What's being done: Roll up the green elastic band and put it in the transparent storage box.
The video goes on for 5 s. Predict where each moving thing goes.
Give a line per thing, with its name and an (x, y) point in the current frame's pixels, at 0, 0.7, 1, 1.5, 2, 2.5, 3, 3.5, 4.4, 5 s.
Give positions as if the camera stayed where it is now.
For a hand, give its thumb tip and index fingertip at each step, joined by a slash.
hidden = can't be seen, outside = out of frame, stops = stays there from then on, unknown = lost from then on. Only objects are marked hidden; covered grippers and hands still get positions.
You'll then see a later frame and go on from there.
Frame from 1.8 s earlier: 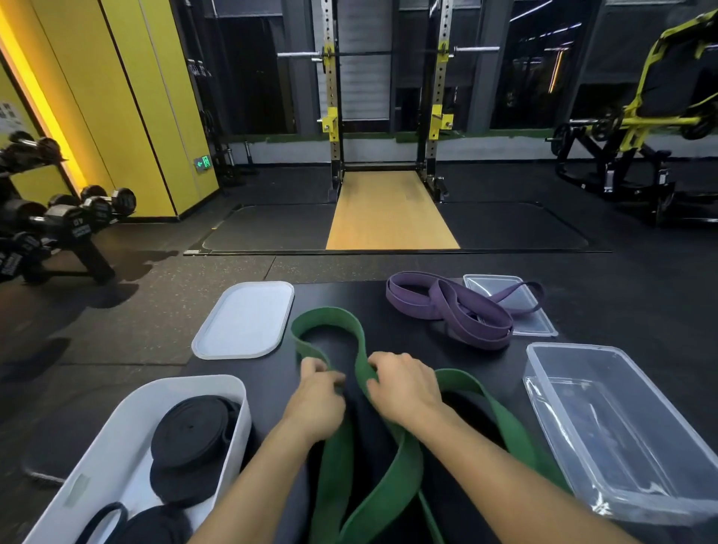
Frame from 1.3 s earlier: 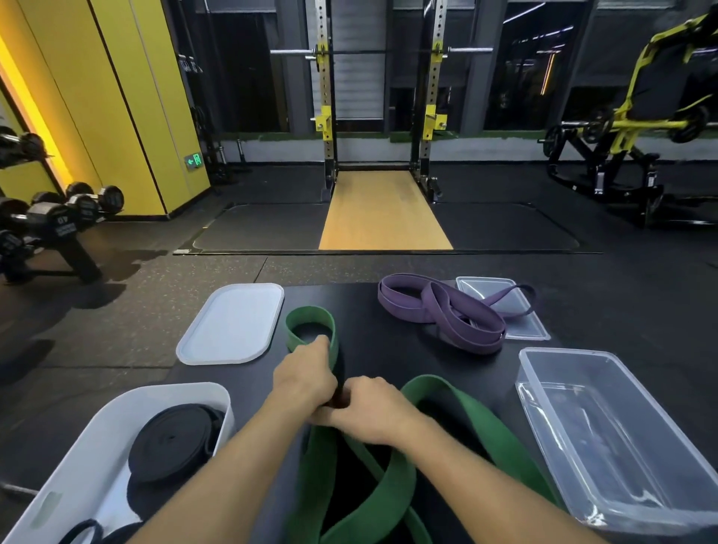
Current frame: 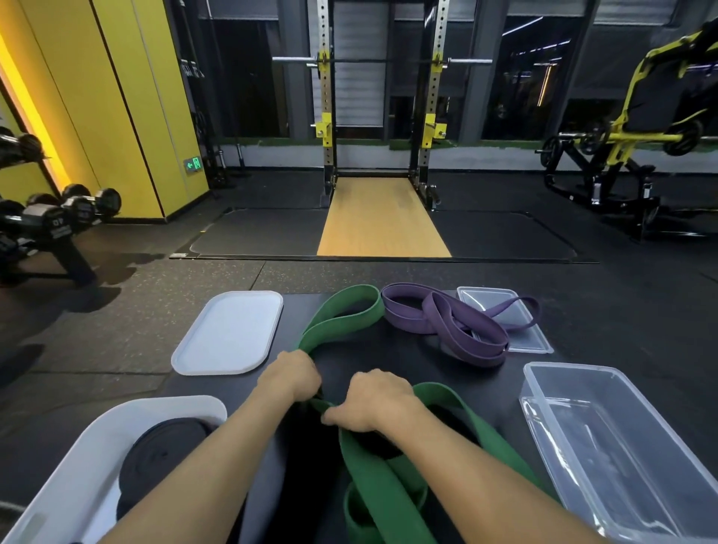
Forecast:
green elastic band: (365, 449) (382, 440) (383, 432) (369, 394) (370, 385) (357, 430) (365, 466) (353, 453) (366, 432) (364, 428)
left hand: (311, 379)/(309, 382) (343, 418)/(363, 392) (326, 414)/(330, 414) (307, 403)/(322, 389) (296, 410)/(336, 364) (289, 418)/(320, 408) (288, 420)/(320, 410) (307, 434)/(316, 417) (335, 422)/(329, 399) (332, 419)/(346, 402)
right hand: (323, 417)/(355, 394) (352, 411)/(349, 400) (382, 379)/(384, 401) (384, 338)/(382, 342) (390, 324)/(399, 321) (448, 313)/(441, 310) (425, 481)/(432, 442) (368, 493)/(393, 460) (399, 462)/(409, 468) (387, 413)/(408, 429)

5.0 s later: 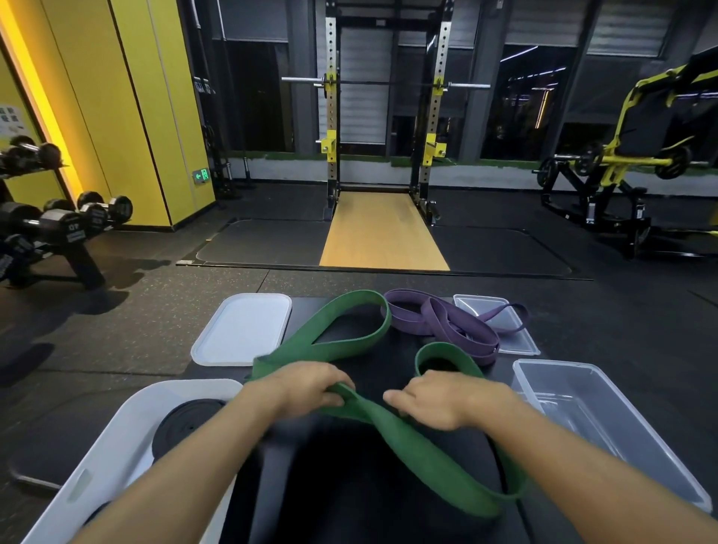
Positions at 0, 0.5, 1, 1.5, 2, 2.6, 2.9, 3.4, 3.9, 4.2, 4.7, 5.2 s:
green elastic band: (368, 411) (358, 417) (359, 422) (361, 410) (360, 368) (354, 393) (359, 389) (347, 385) (352, 389) (348, 402) (347, 376) (356, 365)
left hand: (339, 404)/(352, 390) (341, 423)/(330, 410) (331, 412)/(344, 378) (319, 403)/(332, 382) (310, 357)/(314, 348) (294, 393)/(296, 388) (303, 395)/(300, 391) (304, 396)/(304, 390) (308, 402)/(332, 360) (327, 396)/(316, 395) (334, 388)/(315, 374) (326, 375)/(334, 354)
right hand: (389, 394)/(407, 412) (403, 412)/(376, 388) (402, 454)/(413, 442) (452, 440)/(446, 432) (415, 411)/(408, 384) (425, 415)/(427, 394) (462, 386)/(442, 370) (438, 339)/(454, 341) (464, 329)/(482, 329) (475, 394)/(453, 353) (426, 406)/(442, 374) (420, 477)/(415, 433)

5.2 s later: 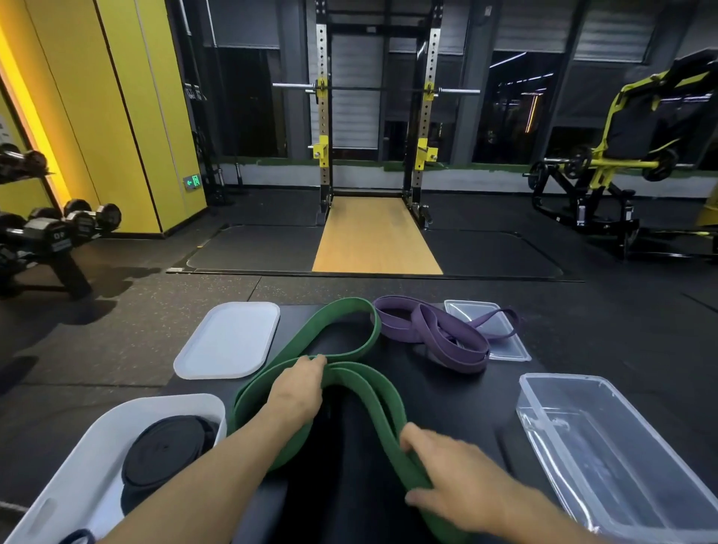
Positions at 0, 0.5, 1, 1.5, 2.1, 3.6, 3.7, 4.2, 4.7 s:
green elastic band: (342, 376) (353, 369) (351, 368) (350, 369) (369, 364) (347, 378) stops
left hand: (312, 386)/(320, 364) (316, 358)/(302, 329) (299, 351)/(318, 335) (287, 327)/(326, 331) (344, 303)/(366, 299) (367, 479)/(378, 420) (385, 482)/(387, 410) (403, 466)/(414, 444) (410, 466)/(409, 461)
right hand: (407, 493)/(402, 447) (454, 479)/(429, 400) (441, 454)/(430, 447) (442, 448)/(433, 447) (446, 448)/(438, 446) (433, 458)/(414, 432) (433, 465)/(417, 451) (430, 474)/(417, 443) (437, 471)/(419, 447)

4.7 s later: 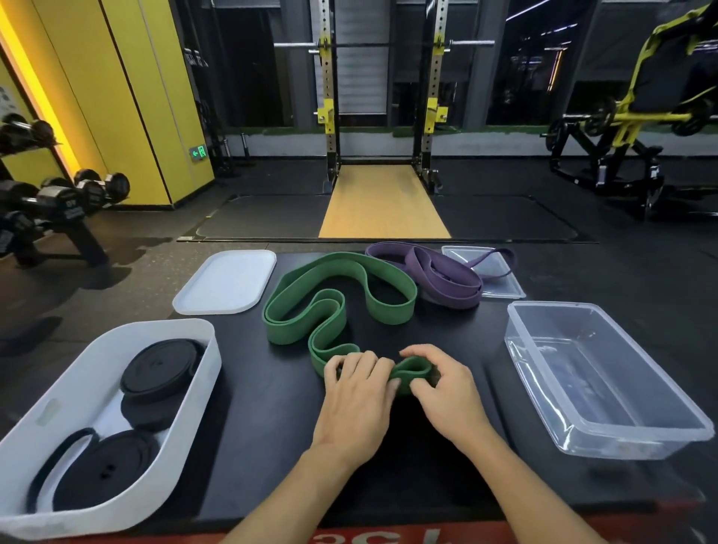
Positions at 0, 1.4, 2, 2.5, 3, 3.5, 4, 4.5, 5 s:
left hand: (391, 378)/(391, 377) (399, 388)/(403, 381) (398, 381)/(413, 367) (397, 384)/(404, 364) (399, 382)/(400, 356) (394, 389)/(390, 366) (405, 408)/(405, 345) (412, 412)/(418, 320) (407, 405)/(413, 331)
right hand: (418, 386)/(400, 363) (415, 386)/(417, 379) (410, 400)/(405, 380) (402, 394)/(399, 377) (402, 393)/(393, 380) (390, 404)/(400, 388) (394, 412)/(423, 394) (399, 411)/(400, 392) (387, 424)/(402, 377)

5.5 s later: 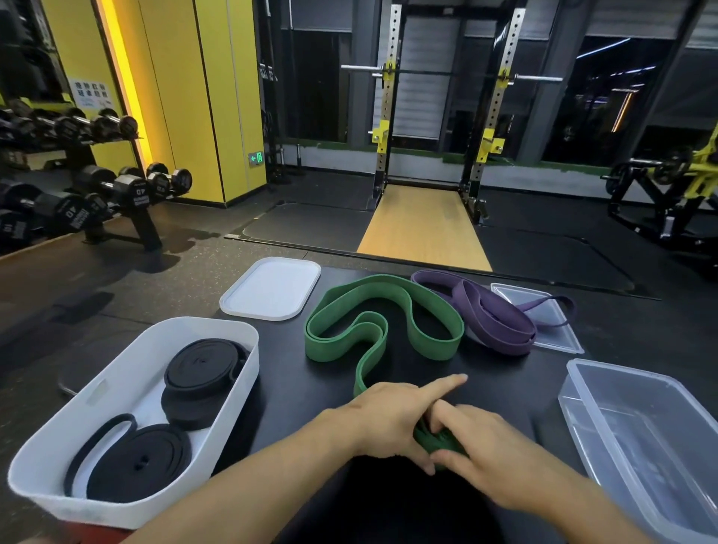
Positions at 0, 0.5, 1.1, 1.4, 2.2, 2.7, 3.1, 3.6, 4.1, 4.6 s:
left hand: (437, 468)/(464, 367) (449, 474)/(454, 375) (450, 467)/(448, 387) (450, 473)/(434, 411) (431, 473)/(427, 429) (427, 465)/(414, 443) (431, 479)/(424, 433) (412, 448)/(422, 425) (393, 428)/(416, 413) (406, 398)/(408, 402)
right hand: (430, 456)/(437, 435) (436, 463)/(438, 419) (412, 452)/(443, 397) (409, 449)/(450, 441) (421, 460)/(440, 446) (391, 475)/(440, 441) (403, 461)/(448, 441) (423, 462)/(445, 441) (429, 462)/(463, 444) (439, 465)/(474, 448)

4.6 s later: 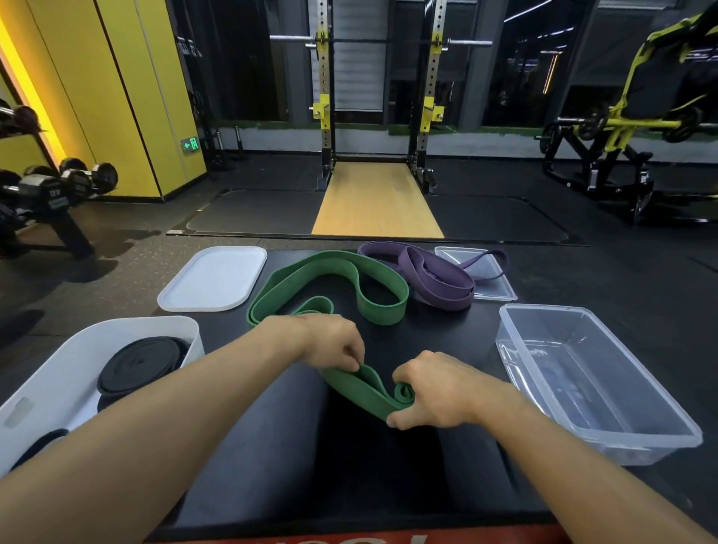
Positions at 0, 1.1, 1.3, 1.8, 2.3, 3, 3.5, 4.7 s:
green elastic band: (321, 305) (325, 299) (326, 300) (326, 303) (344, 310) (338, 312) (339, 312) (336, 317)
left hand: (355, 364)/(358, 368) (350, 341)/(330, 335) (354, 337)/(333, 343) (349, 339)/(333, 324) (368, 335)/(340, 357) (400, 380)/(373, 412) (394, 382)/(366, 408) (390, 379)/(362, 401)
right hand: (389, 419)/(420, 398) (387, 421)/(419, 401) (388, 421)/(419, 402) (389, 421)/(420, 402) (388, 424)/(412, 403) (392, 432)/(399, 404) (366, 425)/(404, 401) (367, 410)/(403, 390)

